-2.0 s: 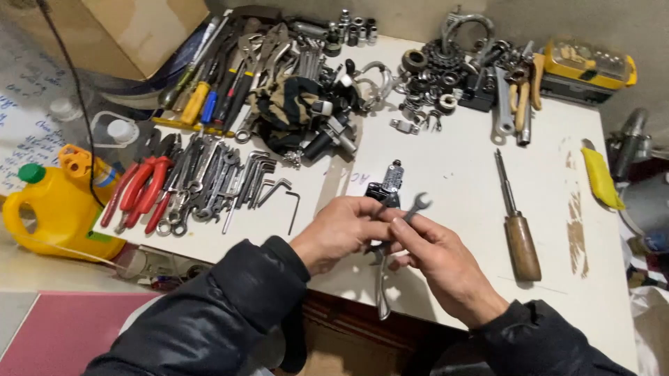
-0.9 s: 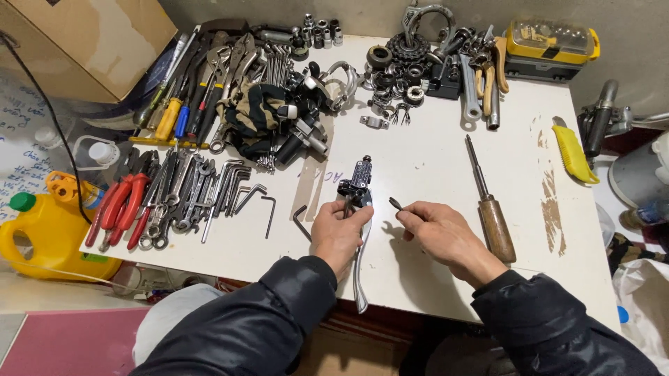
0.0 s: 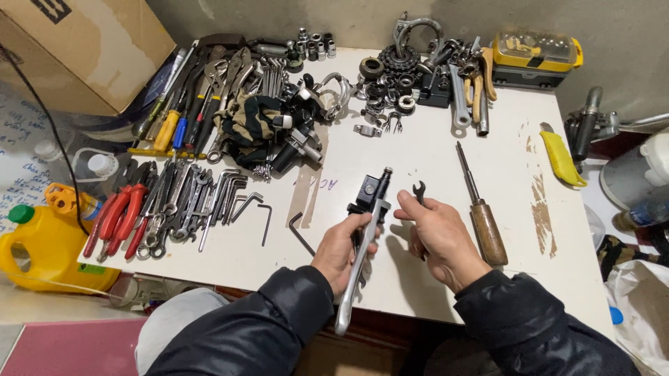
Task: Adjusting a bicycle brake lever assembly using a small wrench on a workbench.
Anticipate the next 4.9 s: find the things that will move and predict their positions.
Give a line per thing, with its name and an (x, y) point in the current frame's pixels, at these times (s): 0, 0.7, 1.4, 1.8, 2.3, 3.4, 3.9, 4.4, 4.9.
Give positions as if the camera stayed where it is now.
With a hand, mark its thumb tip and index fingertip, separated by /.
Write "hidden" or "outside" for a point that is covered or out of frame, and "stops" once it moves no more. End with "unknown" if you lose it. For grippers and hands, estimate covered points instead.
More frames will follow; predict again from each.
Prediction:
black brake lever assembly with silver blade: (373, 217) (388, 210) (384, 206) (391, 212) (393, 214) (393, 211) (384, 209) (382, 204) (383, 193)
small dark open-end wrench: (421, 205) (409, 192) (407, 183) (408, 185) (411, 186) (416, 185) (405, 184) (404, 179) (406, 172)
slim steel wrench: (348, 211) (371, 215) (373, 215) (378, 218) hidden (372, 261) (366, 262) (364, 259) hidden
left hand: (373, 223)/(376, 231) (368, 221)/(380, 243) (368, 225)/(371, 208) (375, 227)/(375, 209) (380, 229)/(380, 209) (384, 217)/(383, 216) (375, 213)/(382, 222) (373, 202)/(382, 216) (372, 191)/(387, 209)
right hand: (403, 194)/(403, 209) (376, 174)/(388, 190) (376, 176)/(387, 190) (375, 187)/(391, 202) (378, 189)/(394, 204) (383, 182)/(403, 190) (375, 177)/(394, 192) (374, 170)/(391, 187) (373, 162)/(390, 176)

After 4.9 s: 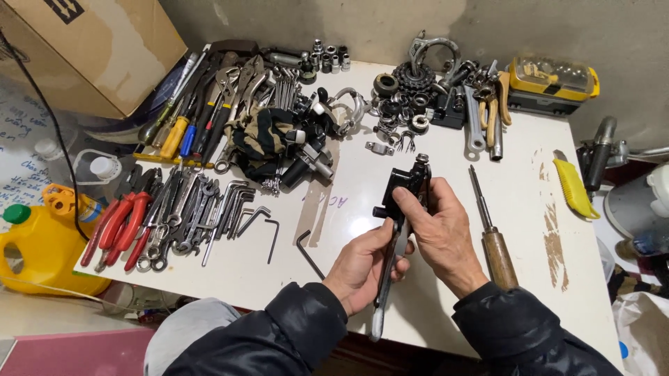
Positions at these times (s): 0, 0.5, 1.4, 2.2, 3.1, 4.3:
black brake lever assembly with silver blade: (402, 221) (380, 205) (381, 227) (379, 229) (376, 218) (381, 211)
small dark open-end wrench: (428, 201) (432, 194) (405, 237) (393, 238) (389, 225) hidden
left hand: (390, 217)/(405, 236) (369, 196)/(387, 210) (372, 218)/(388, 233) (369, 223)/(382, 236) (361, 211)/(372, 223) (363, 224)/(359, 211)
right hand: (397, 190)/(413, 205) (436, 193)/(411, 220) (408, 241)/(401, 234) (396, 247)/(394, 239) (390, 232)/(391, 223) (391, 224)/(391, 214)

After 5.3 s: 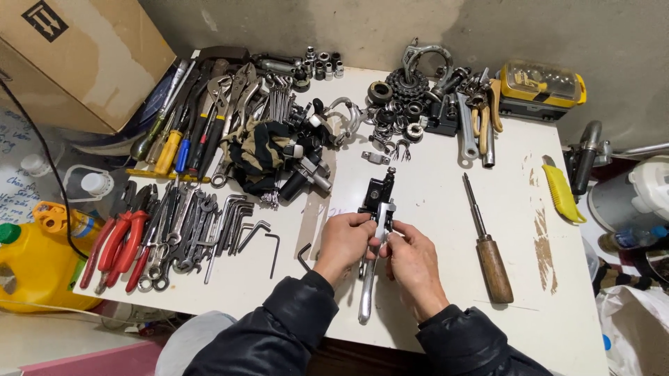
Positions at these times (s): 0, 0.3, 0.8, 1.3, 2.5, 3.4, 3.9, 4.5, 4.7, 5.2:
small dark open-end wrench: hidden hidden (389, 219) hidden hidden (386, 220) (390, 226) (391, 251) (394, 245) (403, 238)
left hand: (374, 224)/(367, 218) (372, 225)/(373, 222) (373, 219)/(369, 218) (377, 227)/(376, 218) (372, 228)/(373, 223) (377, 233)/(370, 215) (377, 232)/(372, 215) (376, 231)/(371, 214) (378, 232)/(371, 214) (381, 236)/(373, 212)
right hand: (390, 236)/(388, 227) (389, 235)/(387, 224) (390, 231)/(388, 221) (394, 232)/(391, 222) (395, 233)/(392, 223) (393, 228)/(386, 222) (391, 239)/(388, 243) (388, 250)/(379, 257) (391, 241)/(381, 244) (398, 226)/(391, 229)

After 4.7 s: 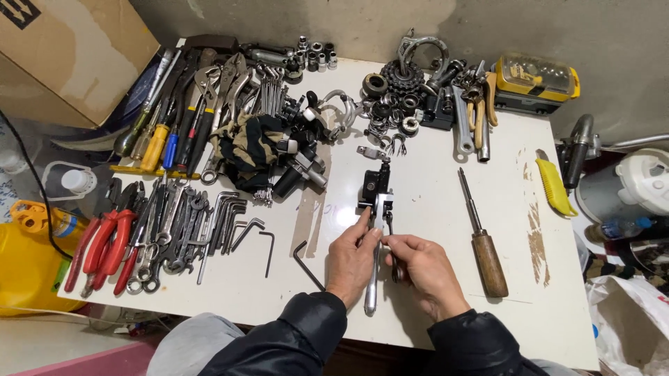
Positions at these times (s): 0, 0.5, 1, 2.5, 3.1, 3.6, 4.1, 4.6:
right hand: (389, 238)/(379, 242) (396, 223)/(389, 226) (383, 241)/(380, 241) (384, 242)/(382, 244) (390, 234)/(387, 242) (389, 225)/(387, 235) (384, 241)/(381, 245) (392, 230)/(389, 236)

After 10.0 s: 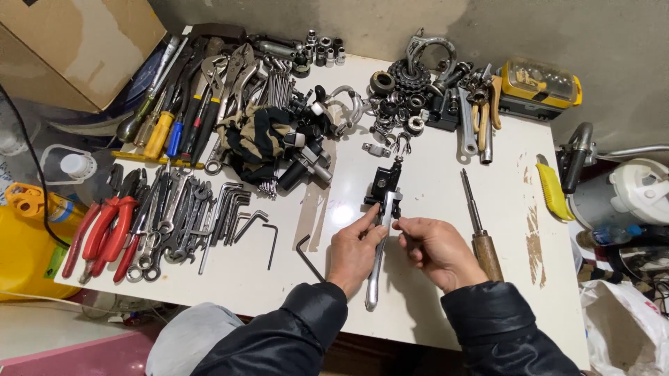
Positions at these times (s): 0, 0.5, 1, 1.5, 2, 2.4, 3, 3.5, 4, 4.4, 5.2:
black brake lever assembly with silver blade: (387, 210) (387, 211) (380, 213) (382, 222) stops
small dark open-end wrench: (407, 233) (392, 242) (394, 255) (397, 257) (401, 250) (399, 250) (390, 257) (399, 255) (395, 252) (384, 255) (398, 248)
left hand: (384, 232)/(376, 206) (385, 231)/(378, 207) (378, 234)/(370, 209) (376, 243)/(370, 219) stops
right hand: (399, 220)/(395, 229) (389, 237)/(389, 239) (390, 243)/(387, 249) (390, 245)/(388, 251) (397, 237)/(393, 247) (395, 238)/(392, 246) (385, 255)/(381, 258) (396, 243)/(392, 252) (390, 243)/(388, 247) (378, 249)/(376, 251) (394, 234)/(389, 242)

